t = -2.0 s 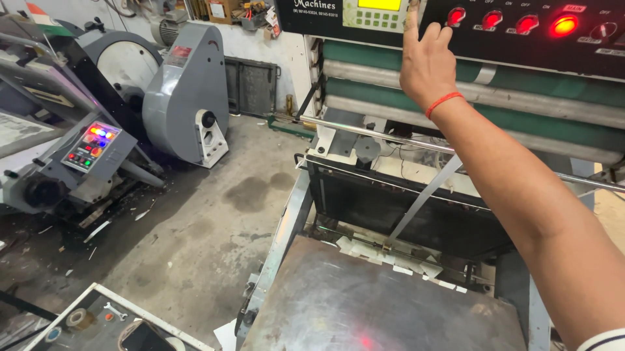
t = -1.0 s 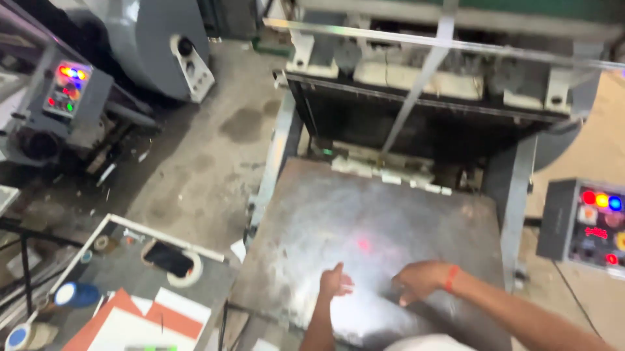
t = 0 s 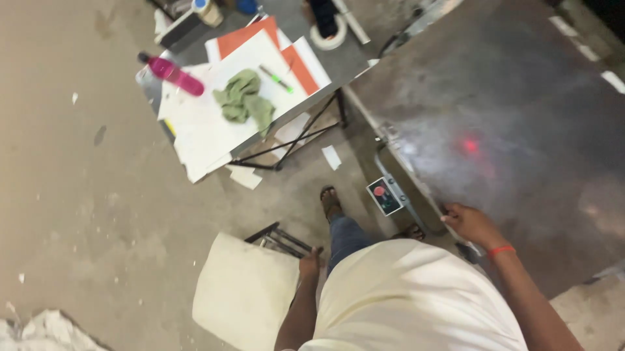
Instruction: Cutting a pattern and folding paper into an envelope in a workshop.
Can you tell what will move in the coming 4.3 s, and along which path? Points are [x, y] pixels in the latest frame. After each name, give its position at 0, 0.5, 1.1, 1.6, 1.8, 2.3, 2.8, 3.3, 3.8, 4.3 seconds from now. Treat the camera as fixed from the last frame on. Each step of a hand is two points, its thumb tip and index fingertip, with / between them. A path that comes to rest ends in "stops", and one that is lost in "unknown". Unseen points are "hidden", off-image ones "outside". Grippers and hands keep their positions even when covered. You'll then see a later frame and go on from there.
green cloth rag: [244, 99] [244, 99] [244, 99] [246, 126] [248, 126] [279, 146] [334, 124] [268, 50] stops
green utility knife: [276, 79] [276, 79] [276, 79] [276, 79] [276, 79] [276, 79] [276, 79] [276, 79] [276, 79] [271, 64]
square white paper sheet: hidden hidden hidden hidden hidden hidden hidden [264, 119] [264, 119] [253, 99]
left hand: [317, 246]/[323, 247] [248, 219]/[254, 222] [241, 134]/[219, 113] [246, 131]/[239, 130] [238, 130]/[238, 137] [268, 156]/[269, 156] [215, 214]/[219, 221] [228, 174]/[234, 172] [252, 142]/[259, 143] [250, 111]/[255, 117]
right hand: [443, 219]/[447, 210] [329, 204]/[334, 197] [361, 197]/[365, 203] [359, 157]/[368, 161] [345, 147]/[351, 150] [268, 135]/[270, 126] [308, 108]/[304, 101] [262, 127]/[266, 131] [318, 122]/[322, 126] [287, 87]/[291, 77]

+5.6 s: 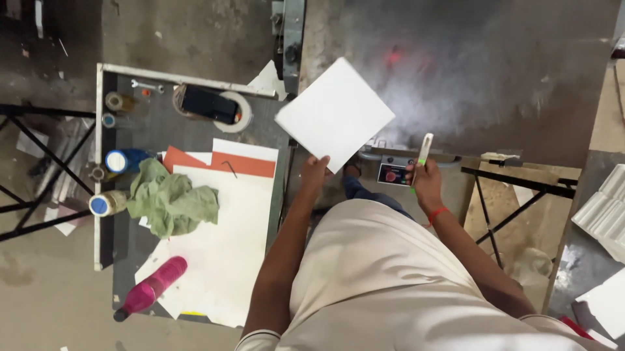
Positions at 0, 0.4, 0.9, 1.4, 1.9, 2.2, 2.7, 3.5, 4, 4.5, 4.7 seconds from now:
green utility knife: [423, 159] [396, 113] [394, 106] [377, 66] [361, 49] [361, 53] [375, 72] [410, 112] [388, 92] [401, 101] [425, 132]
square white paper sheet: [335, 114] [339, 90] [362, 90] [361, 84] [361, 84] [361, 84] [361, 84] [362, 106] [352, 74] stops
left hand: [327, 157]/[327, 160] [317, 155]/[316, 155] [358, 143]/[357, 106] [362, 117]/[357, 81] [345, 104]/[346, 68] [341, 99]/[346, 63] [350, 109]/[347, 60] [324, 135]/[341, 118] [355, 118]/[361, 84] [356, 119]/[364, 84] [352, 126]/[354, 102]
right hand: [418, 160]/[413, 161] [397, 127]/[394, 129] [391, 118]/[384, 124] [375, 78]/[379, 84] [361, 65]/[370, 65] [363, 69]/[371, 70] [379, 87]/[382, 88] [409, 122]/[415, 126] [390, 104]/[397, 105] [407, 120]/[409, 116] [427, 148]/[430, 148]

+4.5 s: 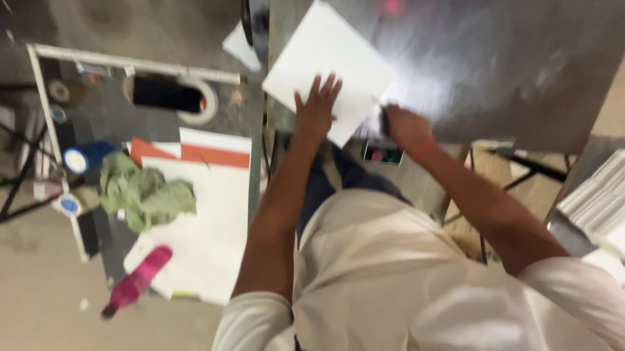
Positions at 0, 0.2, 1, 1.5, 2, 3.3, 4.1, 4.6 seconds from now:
green utility knife: [381, 105] [408, 138] [364, 158] [362, 150] [352, 179] [293, 198] [202, 224] [202, 224]
square white paper sheet: [329, 73] [329, 73] [315, 74] [291, 110] [218, 229] [201, 265] stops
small white rectangular paper piece: hidden hidden [338, 117] [367, 113] [329, 145] [235, 256] [230, 282] [210, 273]
left hand: [333, 125]/[339, 87] [329, 132]/[330, 107] [282, 99]/[251, 80] [268, 162]/[261, 163] [246, 252]/[240, 260] [238, 259]/[221, 251] [232, 285]/[221, 281] [212, 279]/[220, 275]
right hand: [390, 124]/[392, 119] [410, 153]/[415, 152] [351, 151]/[348, 154] [354, 140]/[351, 142] [339, 166]/[336, 170] [281, 197]/[288, 197] [183, 199]/[181, 194] [230, 224]/[237, 220]

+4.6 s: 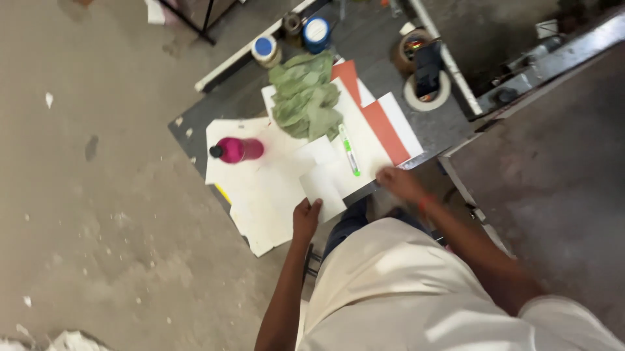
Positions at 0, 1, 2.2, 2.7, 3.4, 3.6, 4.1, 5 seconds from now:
small white rectangular paper piece: [323, 193] outside [543, 290] [542, 286] [534, 291] [526, 295] [511, 271] [606, 182]
left hand: [319, 199]/[320, 202] [564, 303]/[554, 303] [542, 302]/[536, 294] [543, 296]/[538, 289] [532, 302]/[527, 295] [526, 304]/[522, 295] [502, 276]/[504, 270] [590, 187]/[589, 183]
right hand: [379, 175]/[380, 177] outside outside outside outside outside outside [565, 328]/[567, 328]

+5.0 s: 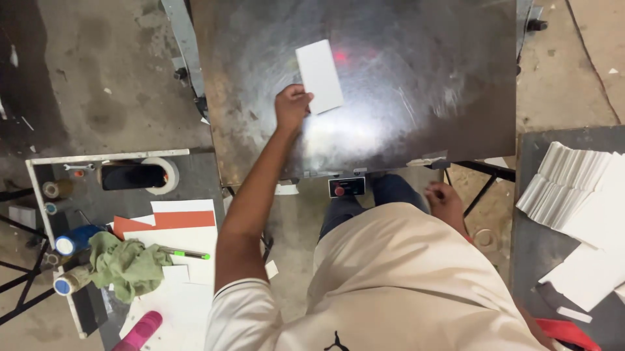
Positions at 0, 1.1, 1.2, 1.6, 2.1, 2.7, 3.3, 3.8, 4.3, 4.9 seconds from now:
small white rectangular paper piece: [319, 76] [359, 81] stops
left hand: [313, 95]/[310, 93] [348, 104]/[345, 82] [348, 104]/[345, 81] [348, 103]/[344, 80] [347, 103]/[344, 81] [348, 100]/[345, 79] [346, 101]/[344, 79] [353, 101]/[343, 78] [356, 100]/[342, 75] [396, 130]/[398, 112]
right hand: [428, 191]/[431, 189] [398, 149]/[397, 144] [394, 148]/[393, 138] [382, 155]/[382, 150] [383, 154]/[383, 152] [378, 136]/[378, 130] [354, 104]/[366, 104] [370, 134]/[382, 131] [454, 234]/[456, 236] [524, 328]/[523, 328]

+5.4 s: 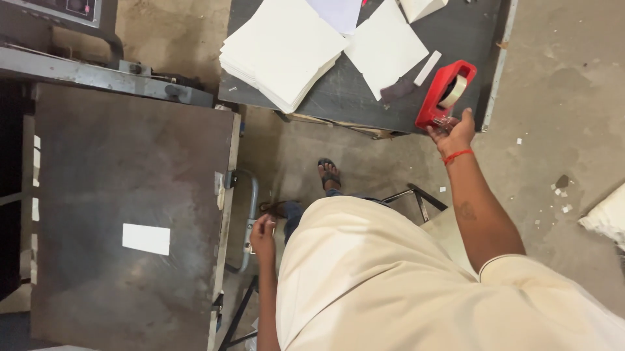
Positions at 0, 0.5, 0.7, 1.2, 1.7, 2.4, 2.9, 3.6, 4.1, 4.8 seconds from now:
left hand: [269, 221]/[267, 215] [275, 262]/[276, 260] [276, 259]/[278, 257] [229, 263]/[230, 256] [158, 278]/[125, 282] [140, 265]/[111, 263] [142, 264]/[115, 259] [151, 262]/[120, 256] [122, 262]/[86, 273] [197, 216]/[201, 212]
right hand: [465, 108]/[446, 116] [428, 122]/[427, 123] [422, 124]/[430, 124] [371, 174]/[372, 173] [187, 215]/[185, 212] [84, 268]/[77, 264] [90, 275]/[76, 267] [98, 274]/[66, 252] [186, 222]/[189, 218] [41, 24]/[36, 34]

